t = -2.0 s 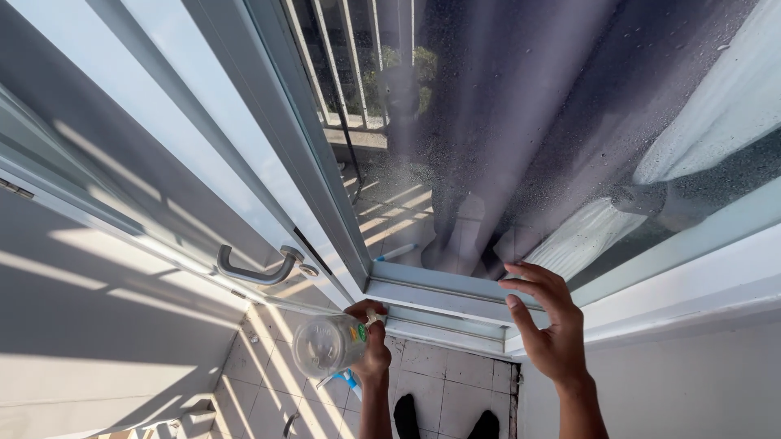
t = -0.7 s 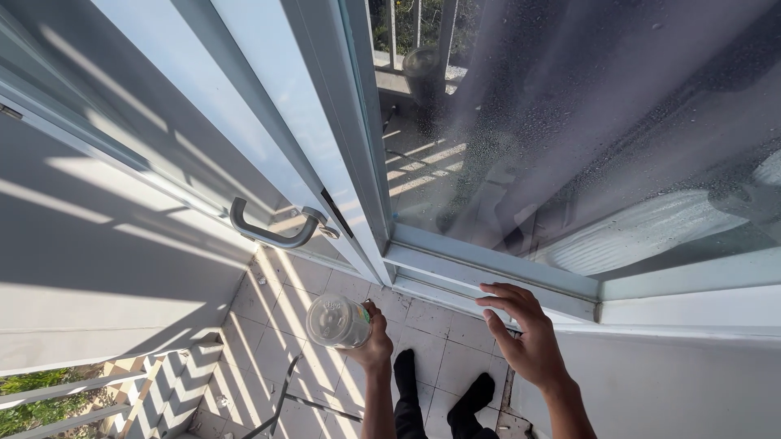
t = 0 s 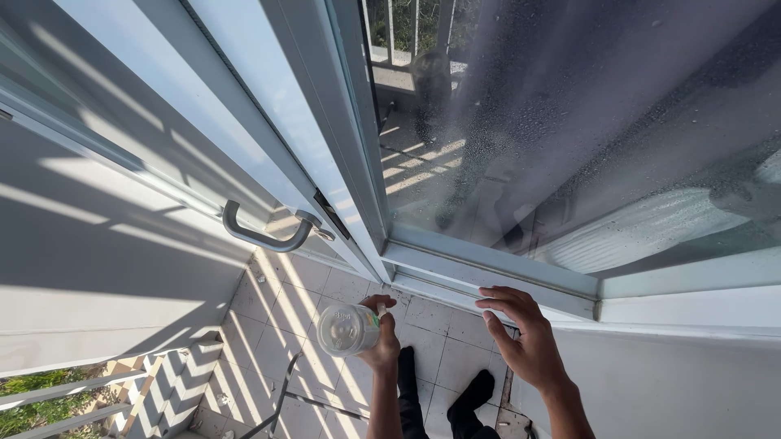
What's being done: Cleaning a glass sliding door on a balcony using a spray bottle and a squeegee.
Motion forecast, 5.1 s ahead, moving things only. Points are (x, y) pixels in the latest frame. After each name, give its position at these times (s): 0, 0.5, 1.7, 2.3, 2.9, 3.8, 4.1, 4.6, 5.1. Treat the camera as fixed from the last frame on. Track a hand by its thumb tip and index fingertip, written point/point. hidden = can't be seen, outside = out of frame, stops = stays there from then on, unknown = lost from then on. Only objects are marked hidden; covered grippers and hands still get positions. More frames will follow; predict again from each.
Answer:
clear spray bottle with white trigger: (351, 329) (386, 327) (480, 313) (489, 326) (504, 353) (576, 357) (602, 360) (561, 371) (516, 384)
left hand: (387, 312)/(379, 300) (421, 322)/(415, 313) (525, 319)/(523, 307) (519, 331)/(520, 321) (539, 346)/(525, 334) (622, 372)/(625, 350) (643, 372)/(650, 358) (613, 369)/(613, 357) (528, 344)/(515, 327)
right hand: (486, 319)/(478, 308) (510, 324)/(504, 312) (666, 354)/(669, 335) (646, 368)/(645, 350) (632, 365)/(629, 349) (762, 430)/(766, 410) outside (745, 430)/(751, 412) outside/(560, 343)

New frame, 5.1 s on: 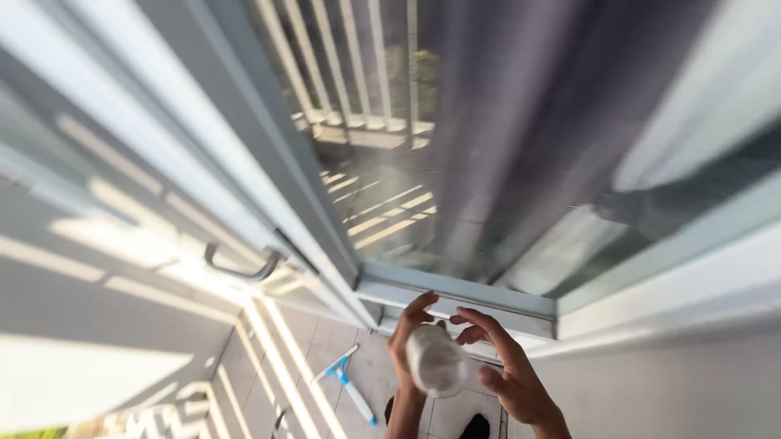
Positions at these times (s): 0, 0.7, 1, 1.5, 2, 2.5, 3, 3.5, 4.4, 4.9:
clear spray bottle with white trigger: (436, 359) (389, 367) (370, 352) (355, 338) (352, 299) (340, 310) (389, 322) (448, 355) (482, 365) (474, 334)
left hand: (446, 323)/(434, 310) (352, 342)/(364, 321) (337, 337)/(316, 319) (331, 314)/(342, 297) (356, 254)/(367, 247) (351, 272)/(363, 256) (395, 281)/(406, 298) (463, 313)/(468, 296) (499, 317)/(505, 300) (489, 288)/(493, 300)
right hand: (482, 377)/(458, 313) (385, 384)/(381, 352) (370, 375)/(368, 339) (372, 369)/(367, 320) (395, 316)/(412, 257) (446, 313)/(458, 278) (490, 347)/(512, 303) (564, 373)/(585, 320) (603, 384)/(633, 332) (625, 347)/(651, 304)

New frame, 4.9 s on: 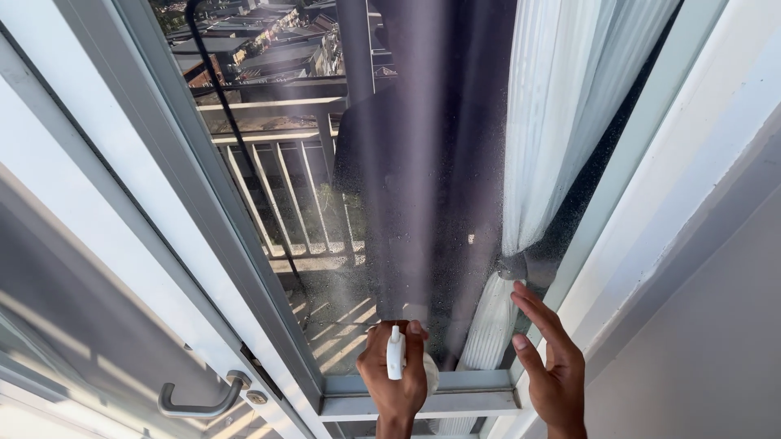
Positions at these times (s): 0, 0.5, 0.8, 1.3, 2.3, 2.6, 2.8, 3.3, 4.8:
clear spray bottle with white trigger: (412, 366) (417, 388) (417, 387) (444, 390) (487, 373) (443, 373) (408, 384) (394, 400) (400, 397)
left hand: (412, 323)/(420, 333) (423, 341)/(428, 346) (421, 346)/(424, 344) (448, 349)/(456, 362) (494, 330)/(501, 336) (440, 337)/(449, 349) (416, 340)/(422, 349) (390, 357)/(400, 368) (388, 361)/(405, 380)
right hand: (514, 333)/(518, 297) (507, 357)/(505, 320) (507, 360)/(505, 326) (519, 369)/(517, 334) (577, 369)/(581, 334) (529, 360)/(530, 324) (501, 358)/(498, 323) (488, 367)/(484, 330) (490, 368)/(487, 332)

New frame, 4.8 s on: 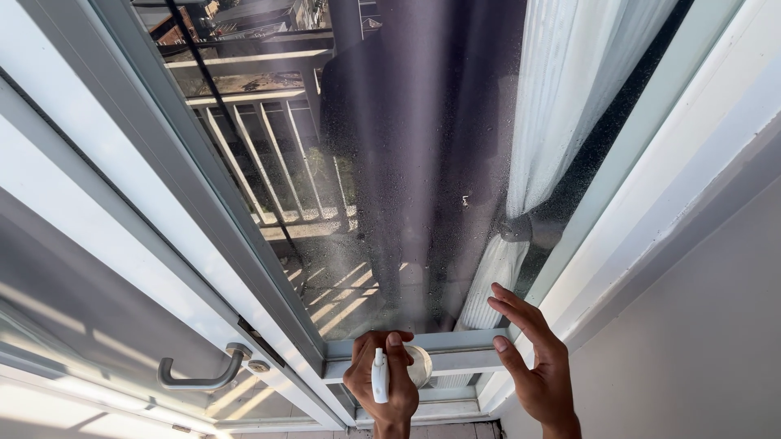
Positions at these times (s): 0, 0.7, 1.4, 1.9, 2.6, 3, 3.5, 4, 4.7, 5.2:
clear spray bottle with white trigger: (403, 368) (401, 369) (409, 371) (408, 376) (398, 366) (410, 364) (450, 351) (484, 352) (529, 376) (526, 358)
left hand: (389, 333)/(407, 351) (383, 330)/(394, 325) (400, 343)/(417, 349) (400, 327)/(410, 327) (389, 337)/(403, 347) (406, 319)/(415, 315) (450, 320)/(460, 331) (495, 314)/(500, 320) (535, 327)/(542, 329) (505, 342)/(487, 290)
right hand: (495, 338)/(492, 302) (495, 342)/(492, 305) (506, 344)/(505, 309) (504, 348)/(503, 313) (491, 339)/(487, 302) (499, 336)/(497, 302) (547, 336)/(549, 301) (574, 340)/(577, 309) (516, 411)/(520, 350) (518, 400)/(524, 352)

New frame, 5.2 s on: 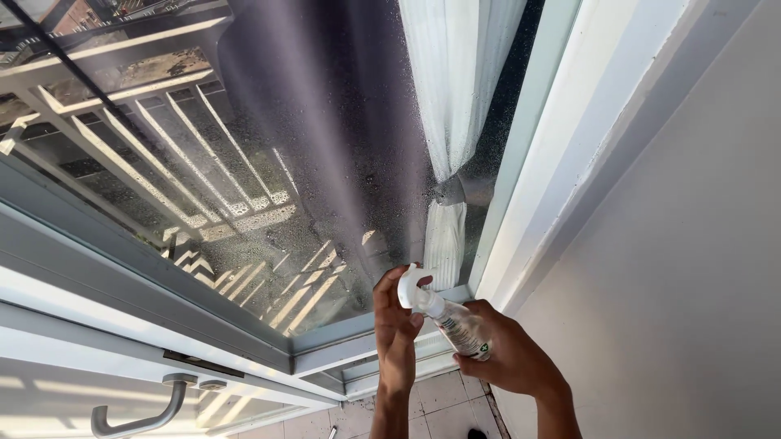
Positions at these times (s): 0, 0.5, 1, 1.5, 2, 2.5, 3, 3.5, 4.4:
clear spray bottle with white trigger: (454, 322) (458, 309) (464, 329) (386, 336) (315, 330) (338, 348) (350, 304) (326, 310) (246, 378)
left hand: (423, 317)/(402, 266) (405, 296)/(363, 260) (450, 347)/(429, 287) (423, 322)/(400, 290) (386, 311)/(385, 298) (416, 307)/(407, 270) (410, 300)/(408, 285) (389, 317)/(385, 302) (317, 353)/(321, 328)
right hand: (455, 362)/(460, 313) (461, 347)/(481, 295) (452, 360)/(474, 295) (396, 401)/(401, 292) (510, 294)/(503, 278) (520, 292)/(513, 278) (499, 291)/(492, 278) (498, 290)/(490, 277) (362, 357)/(344, 336)

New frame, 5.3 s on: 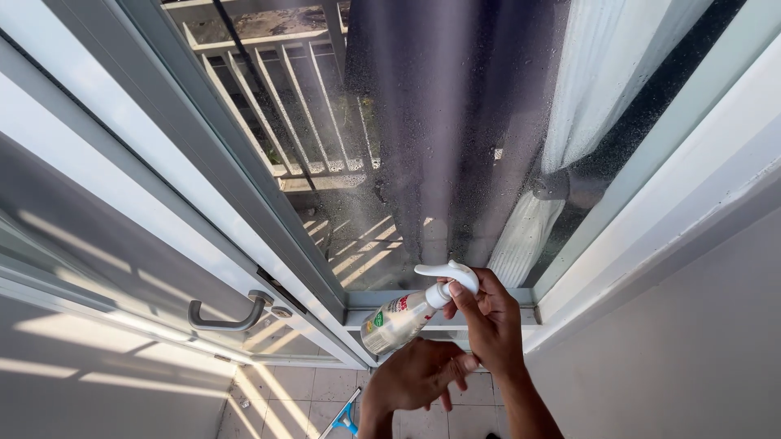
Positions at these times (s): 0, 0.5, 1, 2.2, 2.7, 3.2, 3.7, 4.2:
clear spray bottle with white trigger: (405, 315) (434, 302) (433, 323) (395, 320) (367, 328) (380, 330) (412, 328) (428, 315)
left hand: (474, 360)/(466, 376) (446, 313)/(433, 279) (447, 312)/(421, 303) (387, 290)/(394, 282) (354, 293)/(366, 279) (369, 298)/(385, 306) (398, 304)/(417, 296) (422, 285)/(434, 283)
right hand: (457, 286)/(447, 277) (448, 301)/(444, 281) (451, 313)/(444, 303) (490, 288)/(478, 284) (470, 290)/(460, 283) (476, 309)/(474, 272) (504, 313)/(512, 271) (519, 305)/(527, 265)

